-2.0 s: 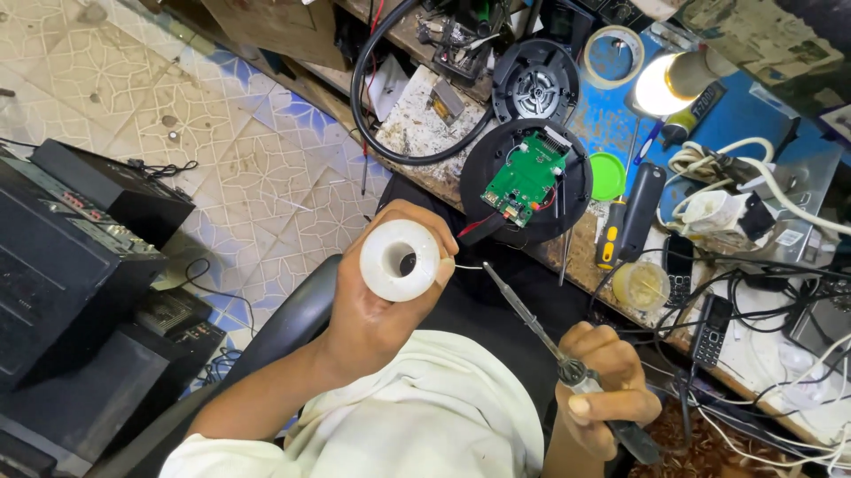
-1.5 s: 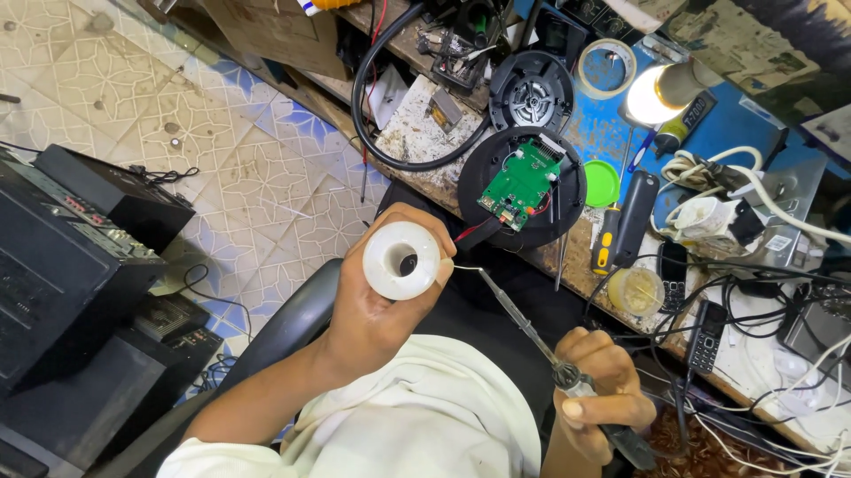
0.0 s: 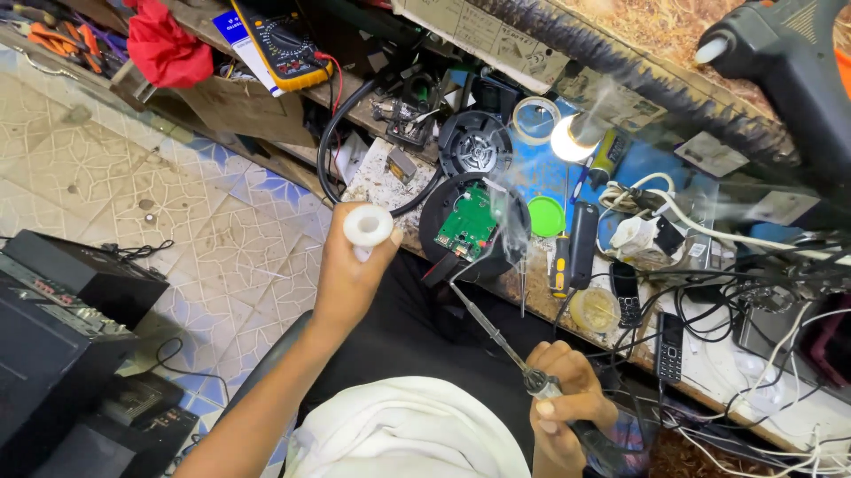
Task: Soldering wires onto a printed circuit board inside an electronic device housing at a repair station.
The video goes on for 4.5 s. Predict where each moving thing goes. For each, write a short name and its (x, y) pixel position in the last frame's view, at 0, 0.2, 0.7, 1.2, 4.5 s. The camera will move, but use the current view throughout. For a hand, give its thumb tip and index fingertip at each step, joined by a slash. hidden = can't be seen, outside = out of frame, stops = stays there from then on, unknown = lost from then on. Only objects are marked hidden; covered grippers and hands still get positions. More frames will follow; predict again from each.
solder wire spool with yellow label: (367, 227) (369, 201) (369, 204) (377, 216) (281, 251)
soldering iron: (536, 381) (546, 382) (569, 349) (621, 157) (498, 398)
left hand: (397, 233)/(376, 217) (383, 204)/(369, 195) (385, 209)/(368, 170) (383, 227)/(387, 177) (255, 222)/(281, 225)
right hand: (543, 411)/(538, 410) (555, 419)/(551, 413) (577, 394)/(576, 374) (573, 216)/(613, 176) (488, 415)/(461, 418)

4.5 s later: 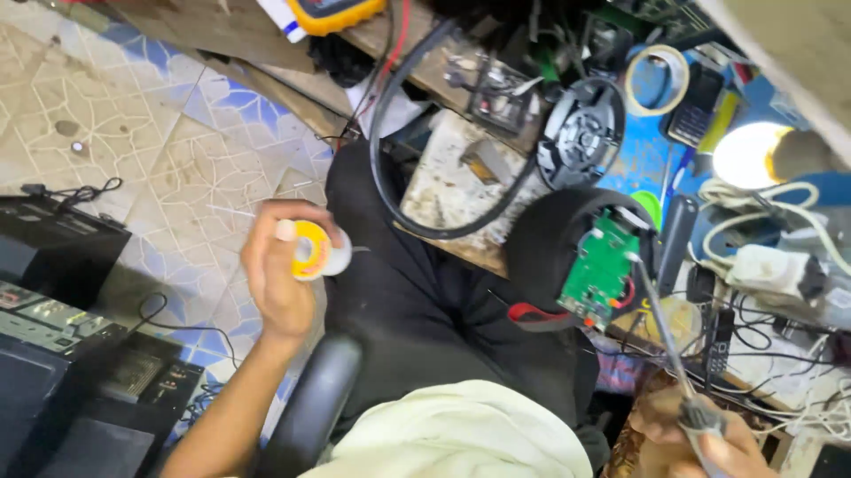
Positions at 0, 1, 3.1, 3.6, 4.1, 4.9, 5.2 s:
solder wire spool with yellow label: (315, 250) (404, 138) (362, 107) stops
soldering iron: (697, 412) (735, 432) (700, 298) (690, 318) (694, 316) (717, 295) (738, 282)
left hand: (292, 232)/(320, 218) (462, 133)/(445, 128) (579, 279)/(553, 255) (571, 266)/(556, 266) (563, 267)/(556, 260) stops
right hand: (699, 434)/(641, 426) (734, 460)/(741, 446) (683, 297)/(661, 305) (657, 300)/(646, 315) (669, 312)/(643, 321) (708, 306)/(702, 292) (757, 295)/(728, 293)

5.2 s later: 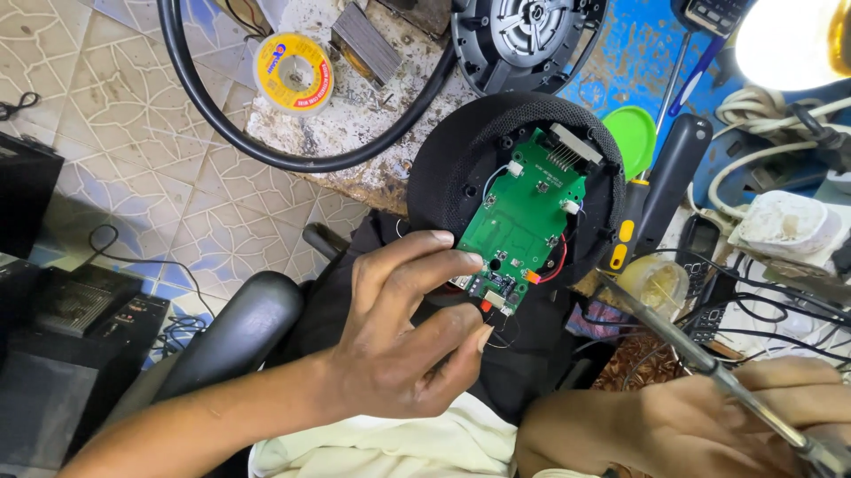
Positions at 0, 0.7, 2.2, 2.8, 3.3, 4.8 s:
soldering iron: (785, 428) (745, 373) (744, 353) (756, 371) (771, 385) (765, 366)
left hand: (477, 323)/(470, 323) (476, 320)/(470, 320) (472, 325)/(461, 322) (489, 337)/(469, 323) (497, 353)/(482, 332) (503, 340)/(493, 341)
right hand: (802, 468)/(766, 435) outside/(813, 405) outside/(822, 376) outside outside outside

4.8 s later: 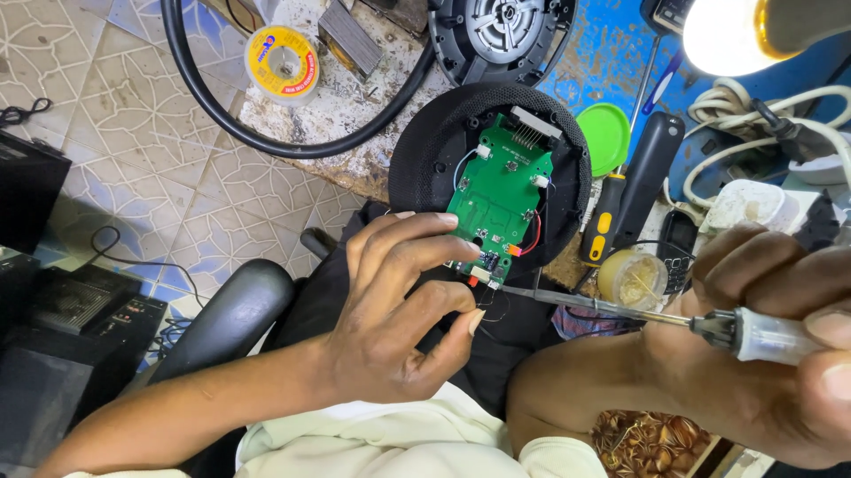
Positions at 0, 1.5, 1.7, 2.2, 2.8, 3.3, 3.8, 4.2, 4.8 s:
soldering iron: (711, 327) (686, 299) (685, 298) (681, 297) (698, 301) (681, 274) (668, 271) (661, 277) (659, 285)
right hand: (824, 360)/(801, 346) (786, 326)/(776, 298) (785, 324)/(773, 298) (706, 298)/(769, 298) (810, 334)/(789, 313) (735, 280)/(773, 257) (766, 288)/(762, 257) (768, 308)/(762, 267) (771, 320)/(762, 276)

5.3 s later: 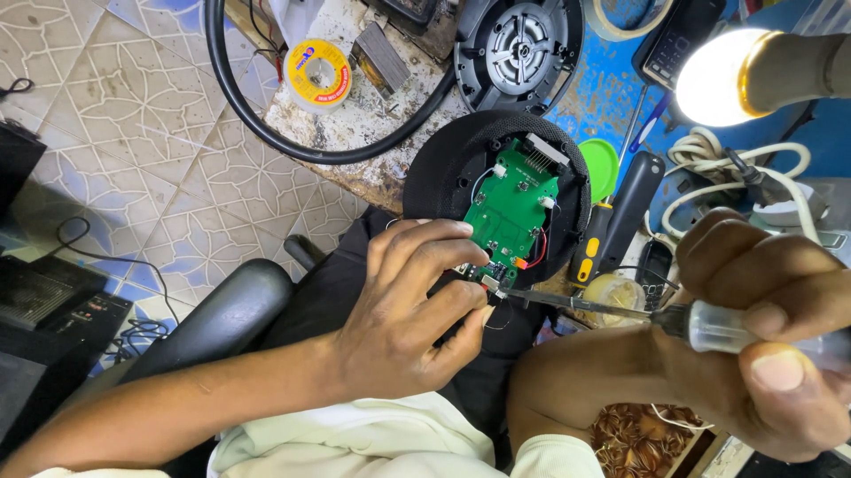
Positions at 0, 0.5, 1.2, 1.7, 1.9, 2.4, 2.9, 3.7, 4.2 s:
soldering iron: (675, 321) (664, 321) (657, 326) (653, 331) (654, 332) (654, 336) (660, 339) (655, 333) (655, 331)
right hand: (767, 364)/(759, 330) (763, 367)/(756, 334) (758, 375)/(747, 345) (772, 377)/(745, 349) (803, 390)/(733, 350) (753, 394)/(735, 356) (761, 392)/(748, 360) (800, 398)/(729, 354) (800, 389)/(730, 353)

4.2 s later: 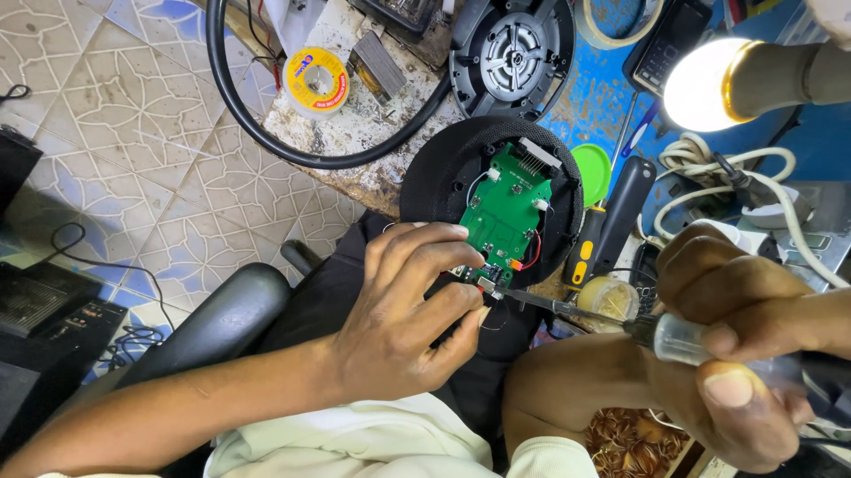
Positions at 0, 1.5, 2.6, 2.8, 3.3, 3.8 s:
right hand: (782, 383)/(717, 351) (753, 376)/(742, 341) (752, 364)/(738, 335) (761, 360)/(736, 328) (749, 367)/(727, 333) (761, 363)/(728, 336)

